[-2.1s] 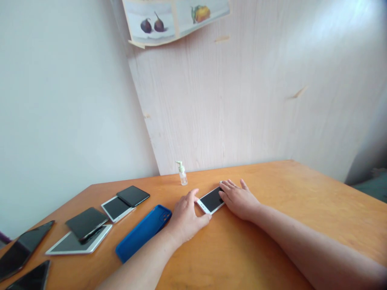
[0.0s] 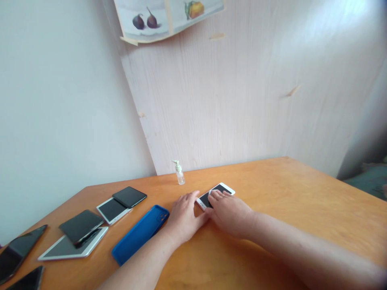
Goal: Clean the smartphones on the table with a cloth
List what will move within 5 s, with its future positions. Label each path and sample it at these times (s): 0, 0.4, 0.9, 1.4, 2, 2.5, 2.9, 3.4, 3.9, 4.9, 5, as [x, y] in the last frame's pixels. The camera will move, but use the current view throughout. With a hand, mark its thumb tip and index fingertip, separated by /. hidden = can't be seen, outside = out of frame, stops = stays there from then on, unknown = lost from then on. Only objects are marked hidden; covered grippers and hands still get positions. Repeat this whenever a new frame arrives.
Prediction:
white smartphone: [215, 197] [215, 197] [214, 197] [214, 198] [215, 196] [215, 197] [213, 198] [213, 197] [205, 205] stops
small white wiping cloth: [212, 193] [229, 189] [223, 189] [217, 188] [201, 201] [199, 200] [210, 190] [222, 185] [214, 203] [223, 192] [223, 192]
left hand: [206, 213]/[200, 193] [209, 213]/[203, 197] [208, 214]/[203, 197] [207, 213]/[202, 197] [205, 215]/[201, 195] [207, 213]/[202, 196] [207, 214]/[203, 196] [202, 210]/[202, 197] [197, 201]/[195, 191] [206, 216]/[196, 189] [205, 215]/[195, 189]
right hand: [210, 212]/[210, 210] [222, 210]/[220, 210] [221, 209]/[220, 210] [213, 204]/[213, 204] [207, 218]/[202, 216] [206, 211]/[200, 209] [211, 202]/[207, 196] [223, 191]/[221, 190] [217, 206]/[214, 206] [220, 188]/[221, 190] [221, 188]/[221, 189]

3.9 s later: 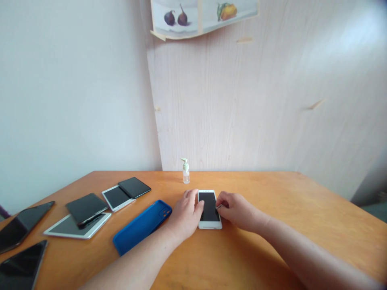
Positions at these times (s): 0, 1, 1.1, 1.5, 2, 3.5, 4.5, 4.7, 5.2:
white smartphone: [209, 208] [212, 207] [211, 207] [210, 208] [220, 207] [219, 208] [220, 208] [221, 207] [218, 206]
small white wiping cloth: [219, 207] [229, 198] [229, 197] [226, 198] [231, 199] [218, 198] [226, 194] [215, 202] [219, 200]
left hand: [201, 202]/[200, 192] [209, 219]/[202, 190] [208, 218]/[200, 190] [200, 221]/[199, 199] [212, 225]/[202, 199] [213, 229]/[204, 209] [214, 228]/[204, 209] [212, 225]/[204, 210] [212, 222]/[202, 209]
right hand: [222, 211]/[218, 210] [226, 193]/[226, 195] [227, 193]/[226, 194] [224, 193]/[225, 195] [229, 194]/[230, 197] [219, 205]/[217, 205] [222, 208]/[223, 209] [212, 219]/[212, 218] [216, 216]/[218, 218]

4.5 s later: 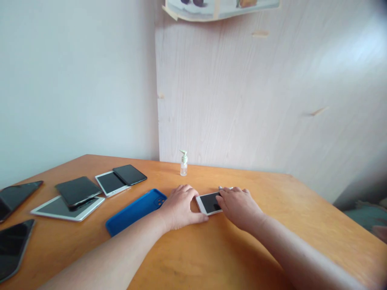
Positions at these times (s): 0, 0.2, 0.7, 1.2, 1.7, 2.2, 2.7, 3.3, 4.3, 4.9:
small white wiping cloth: [222, 189] [211, 196] [214, 194] [215, 199] [218, 200] [214, 203] [221, 187] [221, 185] [222, 186] [207, 194]
left hand: [207, 220]/[199, 202] [206, 217]/[199, 203] [206, 214]/[197, 202] [208, 216]/[197, 202] [209, 217]/[197, 202] [208, 217]/[197, 202] [208, 218]/[198, 200] [208, 217]/[197, 201] [207, 217]/[197, 201] [204, 213]/[197, 202]
right hand: [217, 202]/[217, 203] [206, 211]/[206, 211] [211, 209]/[212, 211] [217, 218]/[218, 220] [222, 221]/[220, 220] [220, 216]/[214, 218] [222, 198]/[215, 195] [219, 197]/[214, 189] [216, 199]/[212, 197] [205, 213]/[204, 212]

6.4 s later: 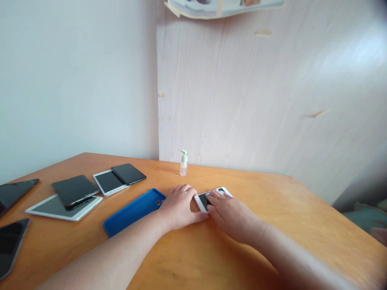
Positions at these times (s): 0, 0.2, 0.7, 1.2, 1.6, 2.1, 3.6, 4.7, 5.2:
white smartphone: [213, 200] [215, 199] [215, 199] [215, 199] [214, 199] [213, 201] [206, 249] [199, 252] [201, 265]
small white wiping cloth: [213, 193] [203, 196] [199, 195] [202, 194] [225, 199] [210, 197] hidden [196, 255] [214, 253]
left hand: [206, 215]/[197, 202] [203, 214]/[197, 202] [203, 213]/[196, 201] [201, 214]/[197, 201] [207, 217]/[197, 201] [210, 221]/[197, 202] [186, 288]/[185, 245] outside/[179, 253] outside/[184, 263]
right hand: [211, 208]/[208, 209] [205, 210]/[198, 206] [202, 208]/[195, 199] [202, 210]/[196, 202] [229, 213]/[230, 219] [212, 209]/[206, 207] unknown

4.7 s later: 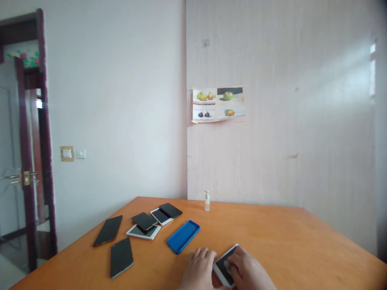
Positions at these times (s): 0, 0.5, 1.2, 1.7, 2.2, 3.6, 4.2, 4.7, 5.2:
small white wiping cloth: [229, 264] [240, 262] [225, 256] [218, 254] [217, 253] [233, 269] [243, 261] [241, 254] [238, 247]
left hand: outside/[217, 266] outside/[222, 265] [223, 286]/[220, 259] [223, 284]/[216, 244] [221, 283]/[212, 241] [223, 283]/[221, 263] [223, 285]/[221, 262] [223, 285]/[218, 254] [223, 284]/[218, 252]
right hand: [235, 271]/[230, 277] [247, 268]/[241, 272] [228, 277]/[220, 267] [223, 273]/[213, 263] [221, 275]/[212, 263] outside [245, 289]/[239, 283] [242, 272]/[239, 274] [234, 264]/[229, 259]

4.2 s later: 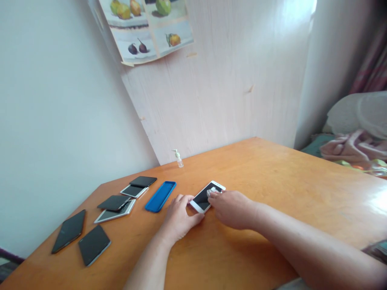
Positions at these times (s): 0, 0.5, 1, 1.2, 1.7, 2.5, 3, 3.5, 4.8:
small white wiping cloth: [212, 192] [211, 188] [208, 184] [202, 188] [206, 184] [206, 191] [202, 201] [213, 195] [216, 193]
left hand: [200, 215]/[196, 201] [200, 215]/[193, 197] [200, 214]/[192, 196] [200, 214]/[191, 193] [200, 213]/[190, 193] [201, 214]/[191, 193] [204, 218]/[195, 197] [202, 216]/[195, 197] [205, 218]/[197, 203]
right hand: [216, 209]/[212, 207] [213, 199]/[212, 201] [206, 197]/[203, 196] [202, 202]/[197, 200] [205, 200]/[200, 192] [207, 201]/[206, 203] [212, 206]/[206, 212] [217, 187]/[211, 184] [216, 191]/[216, 194]

